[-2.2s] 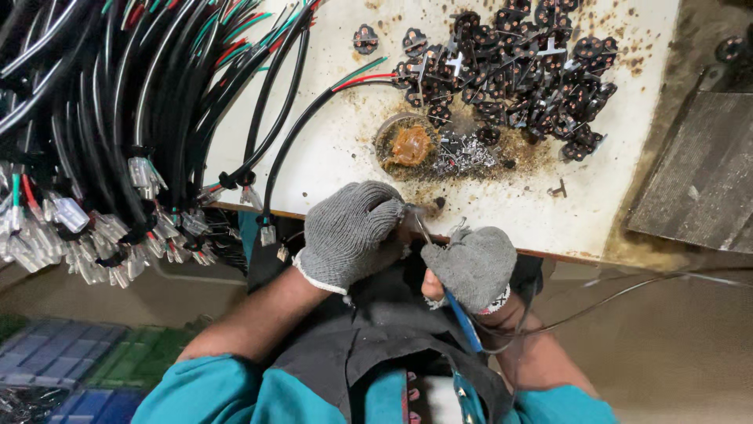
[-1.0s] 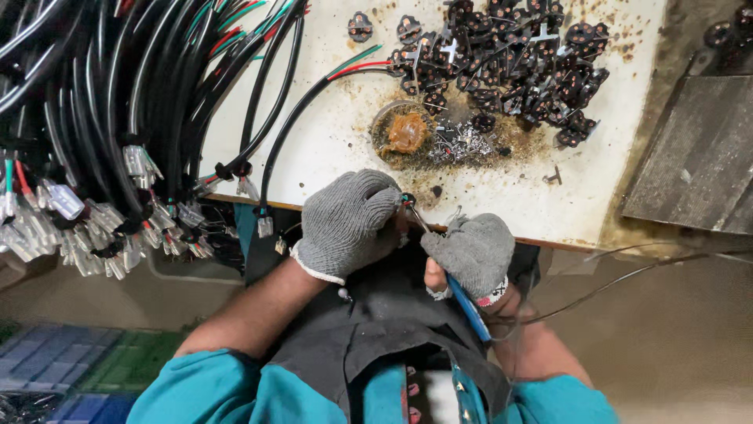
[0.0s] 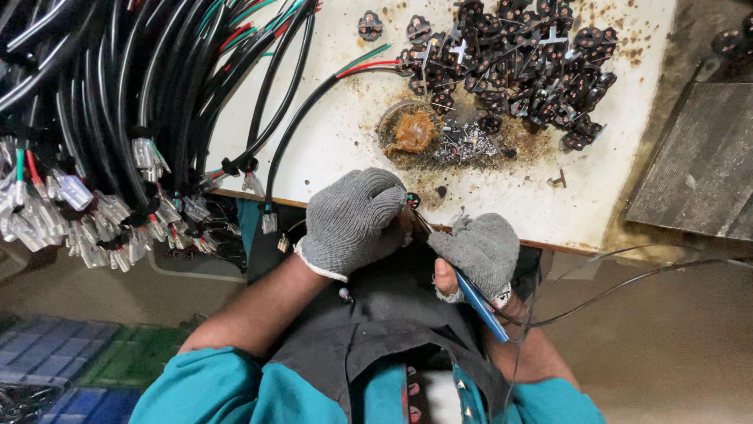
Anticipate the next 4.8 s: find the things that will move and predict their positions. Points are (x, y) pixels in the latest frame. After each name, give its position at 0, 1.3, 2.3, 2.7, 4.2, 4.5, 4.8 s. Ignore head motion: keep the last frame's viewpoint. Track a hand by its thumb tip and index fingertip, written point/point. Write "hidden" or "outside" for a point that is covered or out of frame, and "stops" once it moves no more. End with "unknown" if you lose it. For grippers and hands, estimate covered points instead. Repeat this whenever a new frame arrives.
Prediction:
blue-handled soldering iron: (460, 279) (460, 279) (469, 281) (490, 275) (485, 230) (468, 221) (549, 240)
left hand: (405, 224)/(402, 200) (403, 227)/(402, 199) (402, 226)/(400, 202) (404, 201)/(398, 200) stops
right hand: (438, 258)/(434, 240) (439, 258)/(433, 240) (442, 263)/(449, 238) (464, 260)/(466, 244) (459, 216)/(481, 185) (434, 207)/(466, 184) (503, 197)/(541, 190)

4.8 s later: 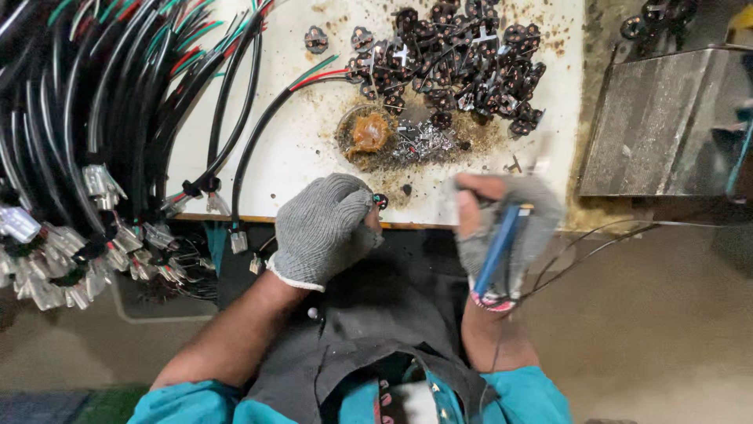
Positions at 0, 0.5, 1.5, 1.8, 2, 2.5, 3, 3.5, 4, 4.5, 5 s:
blue-handled soldering iron: (509, 224) (502, 213) (436, 235) (431, 219) (413, 225) (434, 218) (425, 204) (429, 212) (436, 216) (464, 260) (457, 264)
black cable with red and green wires: (324, 217) (324, 216) (324, 218) (323, 215) (325, 214) (300, 262) outside outside outside hidden hidden
black cable with red and green wires: (258, 130) (258, 130) (258, 130) (258, 130) (258, 130) (258, 130) (258, 130) (258, 130) (242, 119) (332, 270) (329, 268)
small round black connector: (380, 201) (378, 201) (381, 200) (381, 199) (381, 198) (369, 229) hidden hidden hidden hidden hidden
small round black connector: hidden (451, 193) (404, 204) (411, 181) (410, 183) (409, 185) (403, 187) (392, 192) (398, 195) stops
left hand: (372, 209)/(366, 207) (368, 206)/(362, 209) (370, 211)/(366, 206) (370, 211)/(366, 206) (373, 206)/(368, 201) (304, 265)/(304, 237) outside (291, 158)/(284, 155) (286, 106)/(268, 97) (369, 274)/(362, 258) (378, 266)/(368, 258)
right hand: (462, 189)/(495, 177) (465, 185)/(515, 170) (419, 205)/(414, 193) (409, 196)/(415, 177) (394, 214)/(398, 204) (408, 196)/(413, 182) (417, 190)/(411, 172) (389, 207)/(405, 183) (392, 212)/(412, 185) (404, 259)/(403, 247) (400, 255)/(403, 250)

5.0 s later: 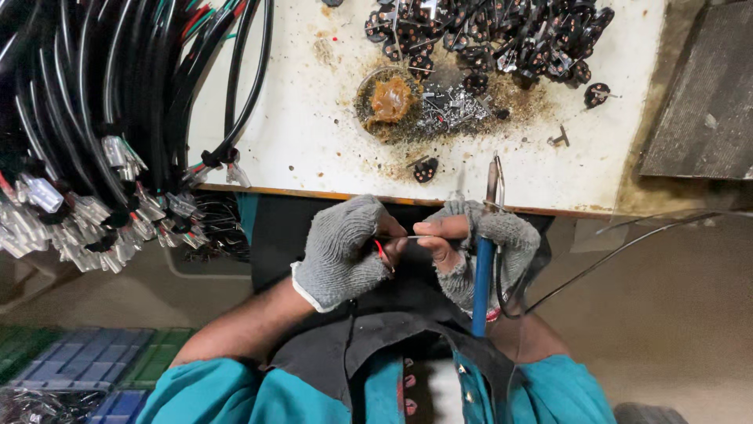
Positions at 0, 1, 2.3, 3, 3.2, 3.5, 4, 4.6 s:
blue-handled soldering iron: (486, 247) (482, 237) (464, 207) (469, 243) (462, 251) (460, 251) (454, 261) (450, 260)
black cable with red and green wires: (347, 245) (343, 240) (287, 143) (347, 203) stops
small round black connector: (425, 170) (425, 170) (419, 174) (407, 178) stops
left hand: (402, 243)/(391, 235) (403, 243)/(393, 234) (351, 133)/(339, 130) (394, 212)/(390, 188) (400, 212)/(388, 191) (401, 210)/(388, 189) stops
right hand: (424, 234)/(427, 229) (418, 235)/(428, 232) (417, 189)/(435, 176) (441, 249)/(448, 224) (435, 237)/(438, 223) (436, 242)/(433, 220) (437, 251)/(426, 233) (432, 242)/(439, 248)

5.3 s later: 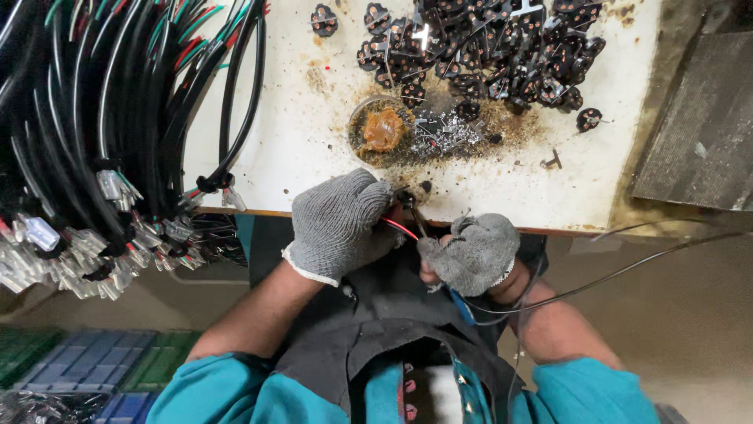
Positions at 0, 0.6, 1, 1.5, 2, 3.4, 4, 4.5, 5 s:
blue-handled soldering iron: (445, 271) (465, 237) (471, 252) (484, 249) (479, 243) (466, 244) (448, 226) stops
black cable with red and green wires: (348, 223) (349, 218) (347, 219) (342, 242) (347, 247) (329, 246) (341, 243) (347, 223) (346, 218)
small round black connector: (405, 197) (405, 196) (405, 194) (403, 201) (368, 201) (399, 204) (412, 211) (400, 195) (402, 191)
left hand: (403, 223)/(385, 206) (396, 211)/(383, 205) (405, 219)/(386, 207) (399, 243)/(407, 207) (398, 254)/(393, 242) (379, 267)/(369, 259) (382, 258)/(375, 243) (387, 218)/(385, 204) (387, 206)/(385, 193)
right hand: (432, 255)/(437, 250) (424, 227)/(432, 219) (410, 231)/(424, 226) (422, 242)/(454, 233) (420, 235)/(425, 236) (406, 228)/(427, 205) (417, 211)/(408, 196) (404, 213)/(414, 185) (401, 209)/(414, 183)

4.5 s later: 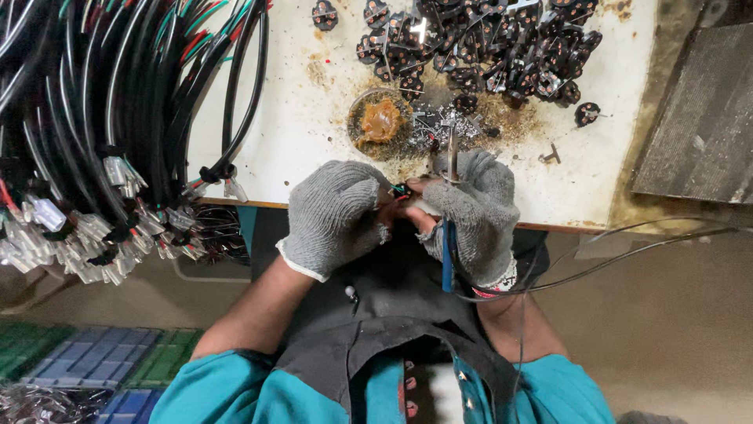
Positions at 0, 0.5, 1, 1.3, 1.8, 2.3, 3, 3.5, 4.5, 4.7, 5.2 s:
blue-handled soldering iron: (449, 220) (447, 219) (453, 267) (459, 266) (449, 275) (463, 270) (449, 274) (469, 268) (467, 202) (463, 214) (451, 224)
small round black connector: (587, 113) (587, 113) (587, 113) (587, 113) (587, 113) (587, 113) (587, 113) (587, 113) (436, 173) (441, 173) (433, 176)
left hand: (388, 214)/(385, 199) (388, 202)/(386, 189) (390, 212)/(384, 201) (393, 209)/(384, 197) (396, 217)/(389, 197) (395, 216)/(386, 200) (397, 217)/(388, 199) (398, 197)/(386, 196) (397, 190)/(389, 189) (397, 189)/(389, 189) (395, 188)/(389, 181)
right hand: (404, 209)/(414, 181) (401, 205)/(414, 179) (421, 258)/(430, 238) (435, 251)/(433, 232) (420, 244)/(427, 261) (437, 247)/(436, 240) (429, 243)/(442, 264) (434, 241)/(443, 231) (446, 183)/(453, 171) (443, 187)/(445, 178) (433, 202)/(428, 205)

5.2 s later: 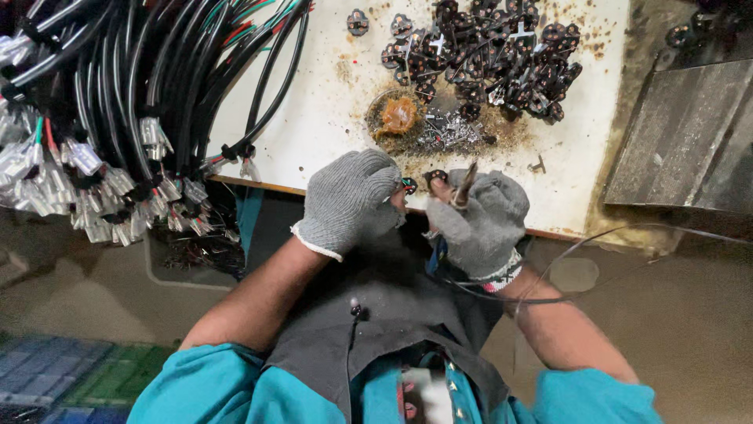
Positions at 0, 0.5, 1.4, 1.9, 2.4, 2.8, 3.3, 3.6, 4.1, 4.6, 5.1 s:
blue-handled soldering iron: (448, 224) (472, 200) (482, 197) (486, 201) (493, 206) (499, 207) (469, 226) (468, 227) (472, 226) (472, 256) (479, 261)
black cable with red and green wires: (355, 204) (354, 203) (356, 206) (329, 237) outside hidden hidden hidden hidden hidden hidden
black cable with red and green wires: (286, 85) (286, 85) (286, 85) (286, 85) (286, 85) (286, 85) (286, 85) (289, 80) (305, 179) (354, 249) (361, 252)
small round black connector: (435, 179) (434, 180) (432, 184) (432, 183) (437, 187) (435, 185) (428, 192) (428, 190) (430, 188) stops
left hand: (396, 192)/(392, 184) (398, 192)/(395, 184) (403, 195)/(395, 189) (337, 253)/(334, 221) (472, 36)/outside (370, 233)/(373, 221) (375, 239)/(372, 215) (291, 143)/(270, 107) (289, 195)/(286, 186) (347, 284)/(364, 244) (397, 252)/(390, 253)
right hand: (432, 204)/(429, 204) (435, 188)/(451, 170) (434, 186)/(456, 178) (431, 200)/(480, 184) (440, 208)/(474, 186) (425, 200)/(458, 181) (428, 204)/(443, 185) (429, 204)/(442, 191) (425, 199)/(441, 190) (418, 246)/(427, 245) (420, 248)/(430, 249)

